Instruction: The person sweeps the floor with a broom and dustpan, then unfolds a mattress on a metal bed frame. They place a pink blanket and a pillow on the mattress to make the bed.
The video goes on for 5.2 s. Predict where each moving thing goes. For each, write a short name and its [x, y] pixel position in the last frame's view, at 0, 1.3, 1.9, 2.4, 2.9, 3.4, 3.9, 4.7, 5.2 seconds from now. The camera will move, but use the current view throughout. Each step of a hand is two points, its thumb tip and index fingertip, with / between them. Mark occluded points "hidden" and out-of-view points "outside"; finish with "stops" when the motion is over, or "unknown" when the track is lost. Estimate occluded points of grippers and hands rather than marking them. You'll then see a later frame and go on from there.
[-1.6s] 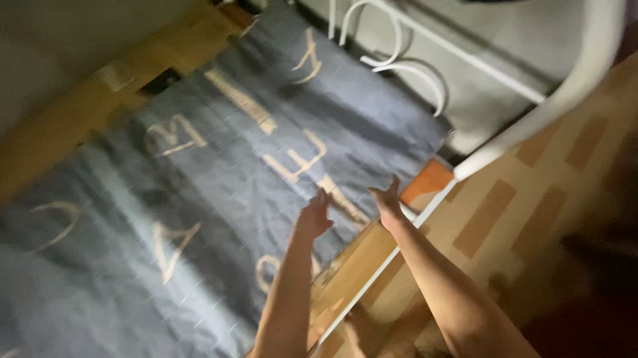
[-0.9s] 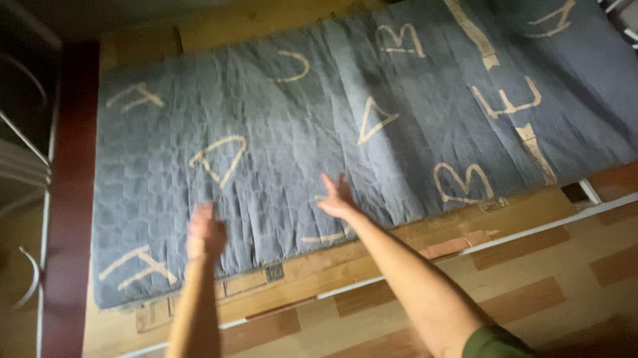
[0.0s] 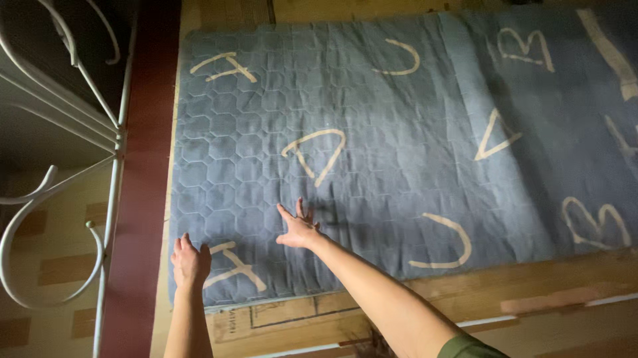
blue quilted mattress with letters: [439, 149] [408, 169] [431, 164] [431, 164] [431, 164] [432, 177] [439, 168] [438, 182] [453, 185]
left hand: [206, 247]/[184, 235] [160, 220]/[135, 223] [375, 231]/[371, 204] [416, 295]/[413, 255] [429, 300]/[414, 250] [389, 265]/[379, 237] [370, 271]/[374, 235] [395, 286]/[404, 255] [382, 275]/[394, 252]
right hand: [278, 243]/[280, 204] [205, 233]/[224, 200] [434, 251]/[429, 217] [490, 293]/[488, 251] [492, 298]/[492, 255] [478, 294]/[476, 252] [496, 289]/[492, 258] [488, 268]/[484, 244] [504, 275]/[488, 258]

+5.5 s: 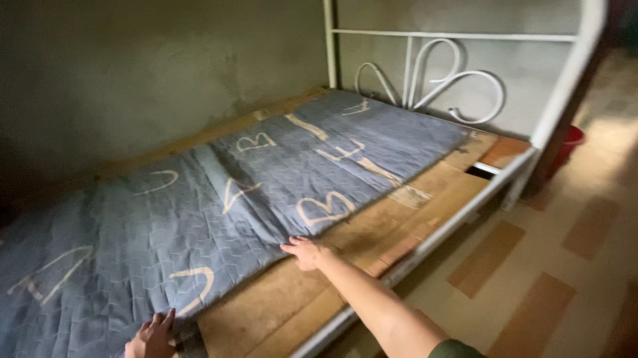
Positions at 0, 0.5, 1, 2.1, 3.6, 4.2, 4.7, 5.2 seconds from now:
blue quilted mattress with letters: [209, 214] [201, 221] [200, 223] outside stops
left hand: [171, 340]/[176, 301] [179, 332]/[174, 307] [192, 308]/[190, 296] [115, 247]/[112, 241] outside unknown
right hand: [297, 261]/[282, 246] [303, 260]/[295, 233] [308, 228]/[302, 224] [244, 190]/[230, 180] outside outside outside outside

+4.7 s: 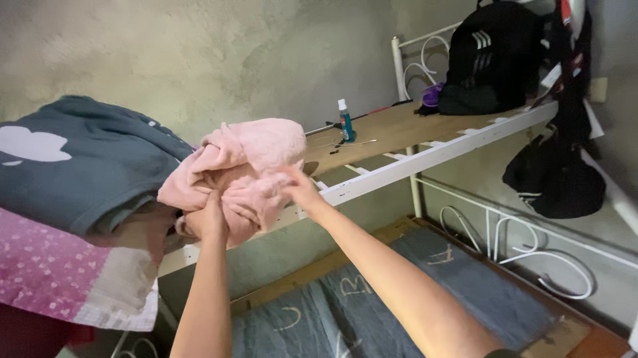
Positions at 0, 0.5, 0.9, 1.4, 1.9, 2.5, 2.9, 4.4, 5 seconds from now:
pink fleece blanket: [239, 179] [251, 177] [319, 185] [495, 324] outside [341, 283] [350, 324] [350, 326] [397, 309]
left hand: [220, 187]/[197, 194] [228, 189]/[218, 194] [302, 209]/[305, 199] [433, 324]/[440, 305] outside [288, 296]/[281, 304] outside [303, 352]/[300, 347] [321, 325]/[327, 319]
right hand: [281, 191]/[275, 168] [282, 180]/[295, 172] [369, 209]/[342, 206] [623, 339]/[576, 316] [527, 348]/[508, 347] [384, 318]/[382, 312] outside/[409, 352] [394, 313]/[384, 306] [410, 272]/[415, 265]

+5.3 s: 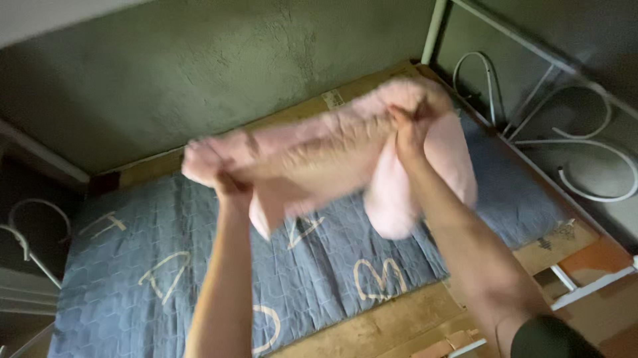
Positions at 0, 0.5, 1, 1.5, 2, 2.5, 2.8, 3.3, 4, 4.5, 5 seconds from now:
pink fleece blanket: [329, 154] [303, 177] [313, 204] [309, 201] [324, 193] [333, 213] [351, 227] [351, 269] [321, 105] [338, 184] [324, 209]
left hand: [229, 167]/[234, 155] [213, 243]/[213, 242] [282, 268]/[275, 266] [246, 282]/[211, 283] [321, 280]/[327, 268] [285, 255]/[307, 268] [267, 265]/[275, 247] [218, 283]/[237, 272] [123, 45]/[117, 27] [246, 267]/[236, 275] [261, 296]/[262, 301]
right hand: [391, 105]/[411, 88] [340, 226]/[348, 224] [376, 230]/[377, 231] [341, 254]/[343, 239] [298, 249]/[306, 227] [344, 241]/[335, 243] [438, 229]/[423, 216] [471, 222]/[462, 221] [437, 41]/[426, 42] [421, 196]/[416, 198] [417, 251]/[415, 256]

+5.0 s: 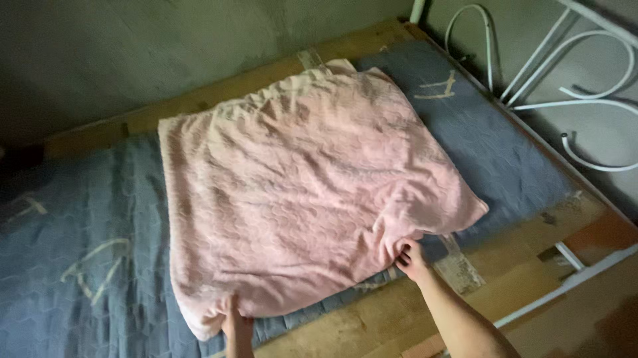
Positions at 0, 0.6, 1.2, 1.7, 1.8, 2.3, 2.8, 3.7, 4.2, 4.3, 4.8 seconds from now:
pink fleece blanket: [304, 194] [299, 204] [292, 192] [323, 187] [330, 185] [318, 249] stops
left hand: [236, 290]/[237, 295] [243, 322]/[231, 342] [379, 296]/[365, 253] [394, 280]/[385, 238] [391, 281]/[383, 241] [309, 302]/[312, 273] outside unknown
right hand: [404, 238]/[401, 242] [419, 243]/[428, 249] [434, 253]/[434, 249] [439, 235]/[435, 237] [439, 238]/[436, 240] [381, 248]/[383, 249] [75, 210]/[93, 192] unknown

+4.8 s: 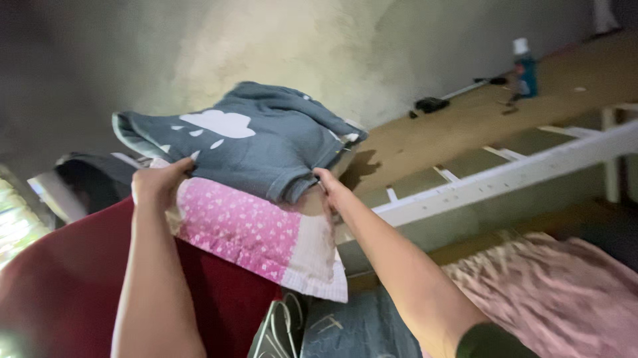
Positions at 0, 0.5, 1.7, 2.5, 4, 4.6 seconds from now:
pink floral pillow and cloud-print sweatshirt bundle: [249, 179] [275, 208] outside [438, 326] [437, 313] [437, 313]
red pillow with dark fringe: [105, 288] [105, 288] [105, 288] [105, 288] [229, 249] [219, 265]
left hand: [190, 163]/[166, 181] [218, 208]/[211, 206] outside outside/[419, 336] [191, 310]/[154, 303] [225, 275]/[199, 257]
right hand: [310, 171]/[300, 185] [363, 196]/[372, 197] outside [501, 313]/[502, 287] [239, 278]/[278, 234] [323, 314]/[318, 299]

